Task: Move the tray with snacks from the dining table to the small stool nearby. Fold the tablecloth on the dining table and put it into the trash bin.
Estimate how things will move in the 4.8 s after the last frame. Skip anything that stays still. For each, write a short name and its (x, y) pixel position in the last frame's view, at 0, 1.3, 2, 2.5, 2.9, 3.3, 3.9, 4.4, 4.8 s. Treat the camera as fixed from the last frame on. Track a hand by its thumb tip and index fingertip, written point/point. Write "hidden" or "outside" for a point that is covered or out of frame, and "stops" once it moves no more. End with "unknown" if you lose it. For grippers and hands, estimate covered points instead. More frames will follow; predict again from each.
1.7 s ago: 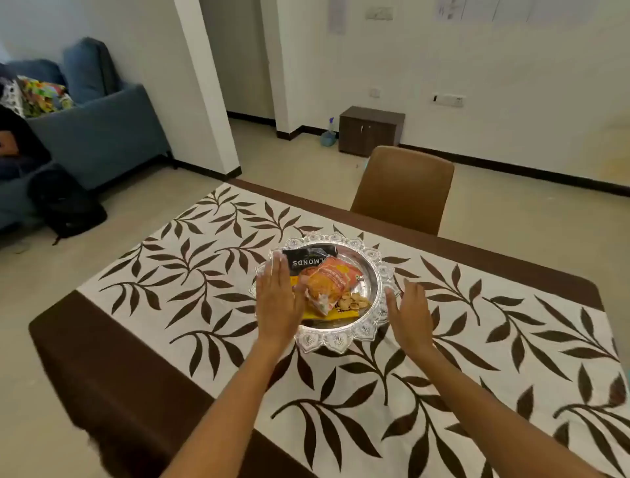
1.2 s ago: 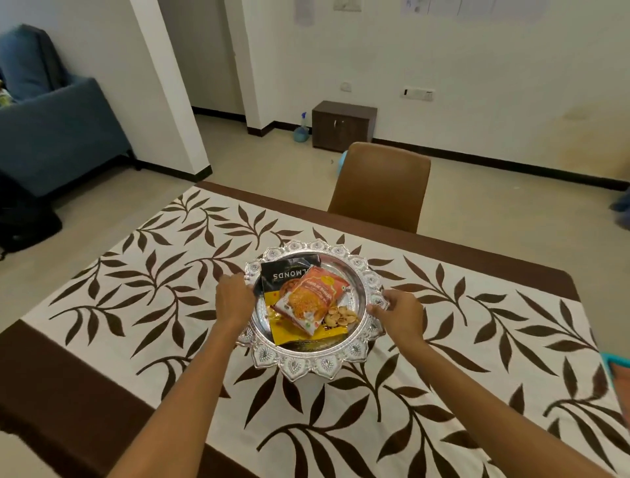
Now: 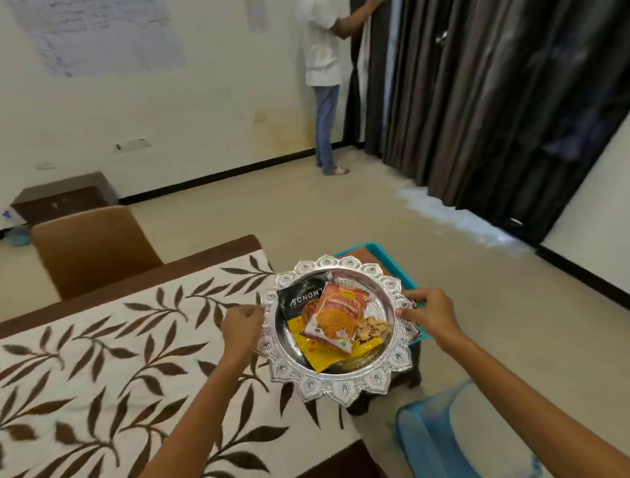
ornate silver tray with snack packets: (337, 327) (392, 307) (385, 310) (387, 319) stops
brown and white leaf-patterned tablecloth: (108, 394) (108, 394) (108, 394) (108, 394) (108, 394) (108, 394) (108, 394) (108, 394) outside
left hand: (261, 305)/(262, 325) (349, 308)/(348, 297) (350, 305)/(346, 295) (348, 316)/(348, 303) (354, 310)/(350, 299) (361, 314)/(360, 305) (315, 348)/(319, 338) outside/(258, 449) outside/(264, 455)
right hand: (393, 314)/(400, 297) (431, 298)/(438, 289) (424, 307)/(431, 298) (426, 320)/(429, 311) (425, 319)/(429, 305) (407, 312)/(406, 300) (347, 329)/(344, 320) (294, 465)/(295, 417) (289, 456)/(287, 446)

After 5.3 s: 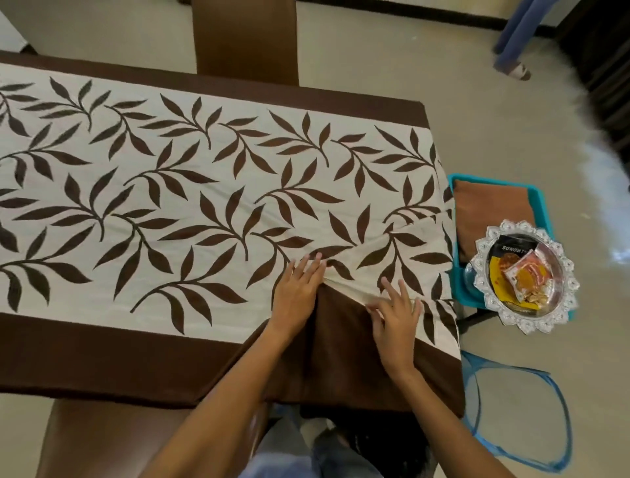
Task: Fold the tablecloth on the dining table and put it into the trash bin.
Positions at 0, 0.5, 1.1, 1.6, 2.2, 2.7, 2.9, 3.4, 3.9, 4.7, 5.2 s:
brown and white leaf-patterned tablecloth: (197, 217) (176, 205) (192, 202) (209, 200) (209, 191) (208, 199) (212, 198) (202, 193) (208, 202) (148, 187) (174, 184)
left hand: (312, 281)/(321, 266) (194, 192)/(200, 183) (269, 206)/(260, 193) (275, 201)/(268, 184) (278, 195)/(267, 173) (276, 199)/(274, 188) (277, 199)/(274, 188) (261, 189)/(254, 171) (265, 192)/(259, 180) (177, 178)/(148, 165) (238, 166)/(226, 148)
right hand: (371, 311)/(369, 306) (275, 226)/(286, 202) (309, 194)/(320, 178) (324, 170)/(339, 152) (275, 183)/(272, 164) (330, 188)/(364, 165) (327, 177)/(341, 166) (275, 196)/(273, 180) (307, 244)/(312, 225) (189, 175)/(196, 160) (277, 137)/(286, 124)

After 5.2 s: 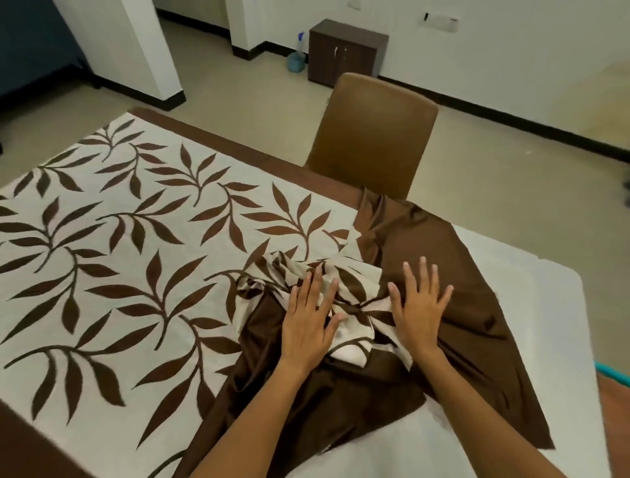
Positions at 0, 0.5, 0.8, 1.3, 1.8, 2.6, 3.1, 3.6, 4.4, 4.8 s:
brown and white leaf-patterned tablecloth: (256, 291) (274, 279) (240, 272) (204, 300) (223, 306) (207, 339) (185, 360) (197, 347) (252, 280) (264, 286)
left hand: (337, 308)/(330, 278) (342, 307)/(331, 278) (268, 292)/(248, 265) (276, 331)/(264, 301) (315, 350)/(306, 321) (145, 413)/(128, 386) (125, 435)/(110, 402) (157, 415)/(143, 383) (377, 302)/(371, 267) (367, 310)/(366, 284)
right hand: (394, 283)/(406, 265) (394, 265)/(407, 242) (288, 291)/(284, 270) (279, 308)/(289, 276) (314, 324)/(319, 301) (195, 387)/(190, 346) (168, 396)/(157, 374) (182, 409)/(169, 395) (395, 302)/(389, 291) (370, 304)/(371, 281)

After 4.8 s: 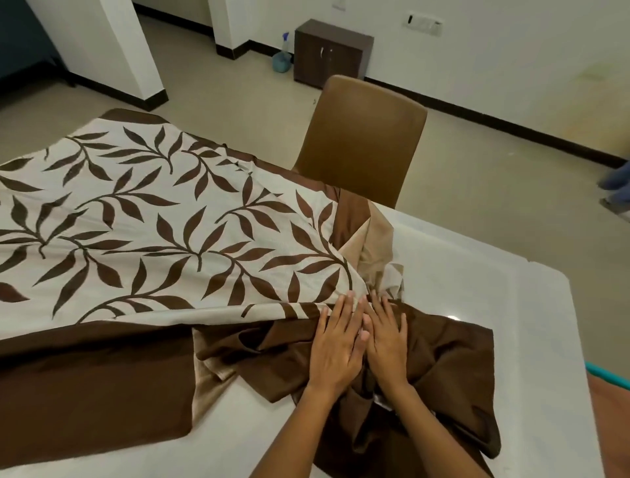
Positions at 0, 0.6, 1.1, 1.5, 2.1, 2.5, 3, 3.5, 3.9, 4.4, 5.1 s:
brown and white leaf-patterned tablecloth: (256, 301) (249, 290) (263, 300) (269, 303) (206, 295) (205, 296) (220, 304) (288, 318) (287, 326) (277, 298) (284, 338)
left hand: (364, 324)/(362, 296) (361, 324)/(358, 299) (366, 320)/(360, 283) (352, 311)/(354, 292) (231, 281)/(217, 251) (214, 273)/(218, 261) (233, 240)/(234, 218) (403, 324)/(398, 296) (385, 336)/(358, 290) (335, 250)/(305, 217) (356, 367)/(366, 333)
right hand: (366, 317)/(367, 292) (325, 246)/(326, 227) (400, 339)/(393, 314) (361, 325)/(375, 294) (355, 325)/(362, 305) (351, 326)/(360, 306) (353, 324)/(361, 300) (370, 353)/(434, 298) (363, 316)/(360, 286) (350, 332)/(349, 305) (410, 312)/(420, 280)

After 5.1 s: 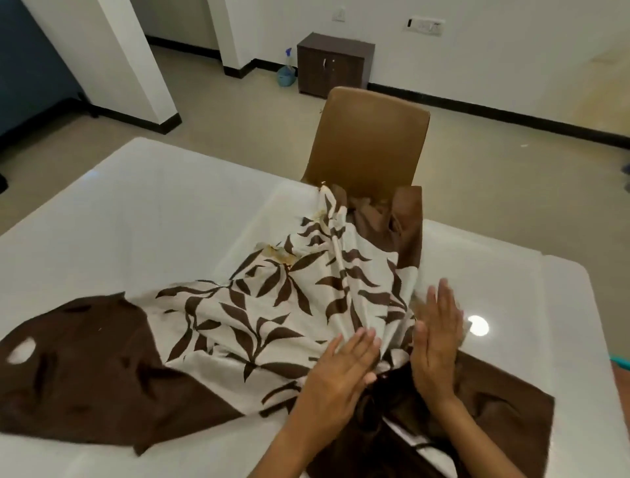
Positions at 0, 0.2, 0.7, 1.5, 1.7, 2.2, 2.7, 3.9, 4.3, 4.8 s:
brown and white leaf-patterned tablecloth: (300, 345) (305, 371) (310, 361) (335, 358) (359, 361) (367, 364) (365, 342) (366, 405) (362, 408) (363, 415)
left hand: (371, 370)/(378, 336) (377, 447)/(379, 403) (222, 366)/(168, 343) (274, 353)/(255, 318) (408, 371)/(409, 325) (388, 328)/(376, 295) (377, 341)/(372, 317) (375, 364)/(377, 337) (402, 370)/(395, 332) (388, 369)/(377, 332)
right hand: (420, 314)/(429, 282) (379, 337)/(376, 303) (353, 371)/(358, 336) (347, 371)/(350, 336) (425, 341)/(421, 309) (379, 350)/(376, 318) (388, 259)/(402, 242) (393, 359)/(391, 327) (369, 360)/(377, 323) (441, 452)/(486, 410)

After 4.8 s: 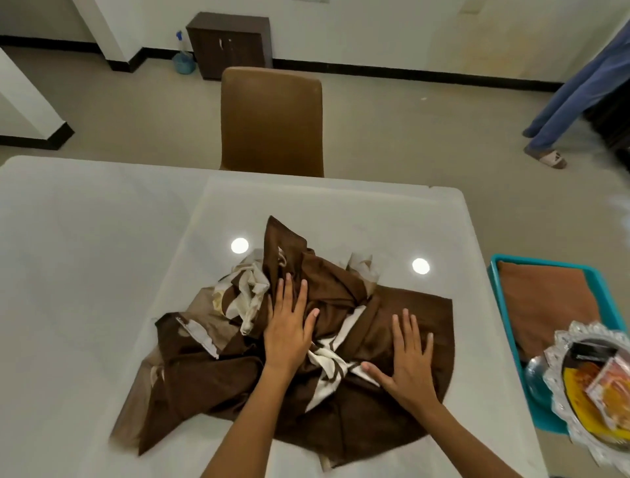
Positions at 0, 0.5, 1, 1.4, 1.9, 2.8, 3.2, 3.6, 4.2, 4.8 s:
brown and white leaf-patterned tablecloth: (300, 350) (282, 353) (262, 352) (255, 353) (276, 325) (288, 329) (284, 315) (288, 314) (351, 443) outside
left hand: (312, 307)/(300, 281) (300, 314)/(295, 294) (262, 385)/(242, 356) (199, 370)/(146, 356) (263, 307)/(228, 284) (277, 300)/(277, 281) (296, 351)/(262, 273) (296, 332)/(266, 268) outside/(347, 401) outside
right hand: (364, 355)/(394, 315) (317, 305)/(312, 293) (256, 311)/(249, 288) (254, 310)/(251, 289) (268, 294)/(264, 265) (284, 354)/(296, 287) (298, 336)/(274, 270) (305, 326)/(275, 267) (374, 474)/(364, 405) outside

